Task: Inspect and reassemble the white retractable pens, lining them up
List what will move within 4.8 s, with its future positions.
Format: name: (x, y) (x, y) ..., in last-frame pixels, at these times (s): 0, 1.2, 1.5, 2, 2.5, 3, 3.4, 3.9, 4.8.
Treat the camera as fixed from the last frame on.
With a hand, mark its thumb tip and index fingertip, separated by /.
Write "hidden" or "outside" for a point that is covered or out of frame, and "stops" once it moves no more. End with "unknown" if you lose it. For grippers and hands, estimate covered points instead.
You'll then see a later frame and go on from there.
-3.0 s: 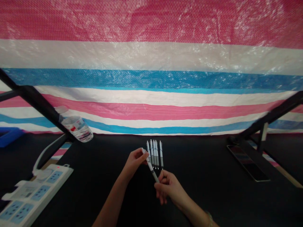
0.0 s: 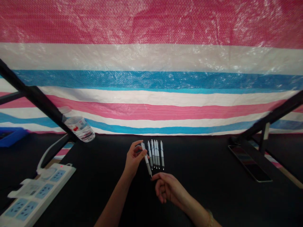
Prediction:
white retractable pen with gray grip: (147, 160) (142, 155) (146, 155) (147, 156) (148, 155) (150, 155) (153, 157) (155, 158) (158, 157)
left hand: (147, 151)/(142, 142) (142, 147)/(137, 139) (144, 149)/(141, 141) (143, 152)/(145, 145) (144, 153)/(148, 147) (145, 154)/(150, 149) (149, 155)/(153, 151) (156, 166)/(158, 155) (161, 172)/(164, 160)
right hand: (160, 172)/(152, 180) (154, 182)/(155, 186) (154, 182)/(155, 185) (164, 169)/(163, 173) (172, 159)/(171, 157) (175, 153)/(173, 151) (174, 137)/(178, 134) (177, 135)/(180, 133) (172, 142)/(168, 140)

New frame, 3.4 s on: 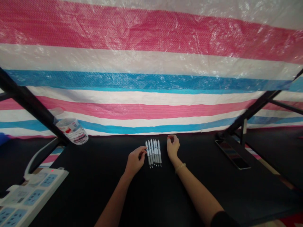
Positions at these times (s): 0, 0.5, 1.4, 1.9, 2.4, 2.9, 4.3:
white retractable pen with gray grip: (148, 154) (150, 156) (153, 154) (154, 153) (154, 153) (155, 159) (150, 162)
left hand: (144, 153)/(149, 149) (152, 163)/(153, 152) (157, 168)/(159, 157) (155, 161)/(159, 155) (152, 150)/(151, 142) (157, 154)/(153, 145) (149, 147)/(147, 150)
right hand: (168, 135)/(171, 133) (171, 134)/(173, 131) (166, 140)/(162, 138) (167, 139)/(164, 138) (168, 138)/(165, 138) stops

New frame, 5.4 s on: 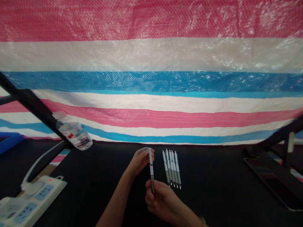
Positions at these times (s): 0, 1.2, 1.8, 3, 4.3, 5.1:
left hand: (150, 151)/(153, 151) (152, 154)/(152, 154) (150, 152)/(151, 152) (149, 154)/(150, 154) (149, 157)/(149, 156) (147, 155)/(148, 153)
right hand: (155, 181)/(147, 185) (154, 183)/(147, 185) (152, 185)/(147, 188) (151, 186)/(146, 195) (149, 195)/(152, 197) (152, 183)/(147, 190)

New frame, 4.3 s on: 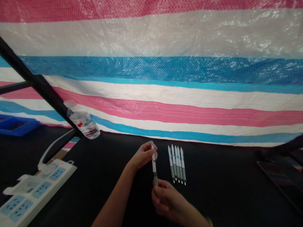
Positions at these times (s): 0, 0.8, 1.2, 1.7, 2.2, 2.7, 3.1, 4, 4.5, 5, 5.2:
white retractable pen with gray grip: (154, 168) (155, 165) (154, 165) (154, 164) (154, 163) (156, 162) (156, 161) (157, 157) (157, 158) (158, 158) (161, 158)
left hand: (155, 151)/(155, 150) (153, 148)/(153, 147) (152, 147)/(153, 146) (152, 147)/(153, 146) (153, 146)/(153, 146) (152, 146)/(153, 145) (153, 146)/(155, 146) (156, 146)/(153, 139) (158, 147)/(154, 139) (159, 147)/(155, 140) (162, 150)/(159, 141)
right hand: (155, 188)/(157, 190) (157, 176)/(152, 182) (157, 177)/(152, 183) (157, 177)/(153, 186) (156, 180)/(155, 182) (159, 174)/(157, 185) (161, 172)/(158, 187) (151, 191)/(149, 198) (150, 192)/(150, 199) (149, 194)/(150, 202) (149, 197)/(150, 202)

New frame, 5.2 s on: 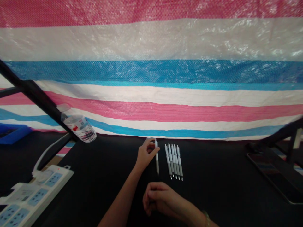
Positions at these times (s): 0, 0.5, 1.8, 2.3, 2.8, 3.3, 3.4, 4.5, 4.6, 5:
white retractable pen with gray grip: (168, 161) (169, 161) (167, 168) (160, 171) (160, 173) (158, 173) stops
left hand: (159, 148)/(156, 140) (157, 150)/(159, 143) (157, 154)/(159, 150) (158, 161)/(159, 156) (156, 159)/(158, 156) (155, 156)/(157, 154) (155, 155)/(156, 153) (156, 156)/(156, 154) (155, 155)/(156, 154) (150, 148)/(152, 147)
right hand: (147, 194)/(148, 199) (168, 184)/(164, 185) (174, 178)/(180, 182) (165, 185)/(159, 197) (167, 182)/(161, 192) (164, 185)/(160, 191) (164, 187)/(162, 192) (165, 190)/(163, 195) (166, 185)/(160, 195) (162, 197)/(167, 198)

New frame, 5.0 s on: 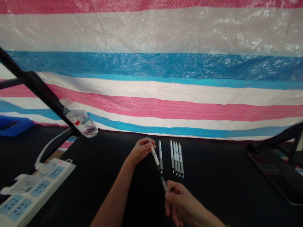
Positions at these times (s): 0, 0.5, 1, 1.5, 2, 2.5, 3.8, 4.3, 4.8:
white retractable pen with gray grip: (159, 168) (159, 168) (161, 169) (160, 169) (161, 169) (160, 167) (162, 164) (155, 158) (156, 156)
left hand: (153, 145)/(153, 143) (149, 140)/(149, 139) (159, 154)/(158, 151) (155, 154)/(155, 152) (155, 154)/(155, 152) (154, 154)/(155, 151) (160, 157)/(163, 150) (156, 145)/(154, 138) (157, 143)/(153, 136)
right hand: (164, 193)/(168, 194) (164, 193)/(168, 194) (166, 187)/(169, 191) (167, 181)/(160, 187) (166, 184)/(165, 191) (169, 178)/(162, 190) (171, 175)/(163, 185) (167, 183)/(161, 186) (166, 183)/(162, 186)

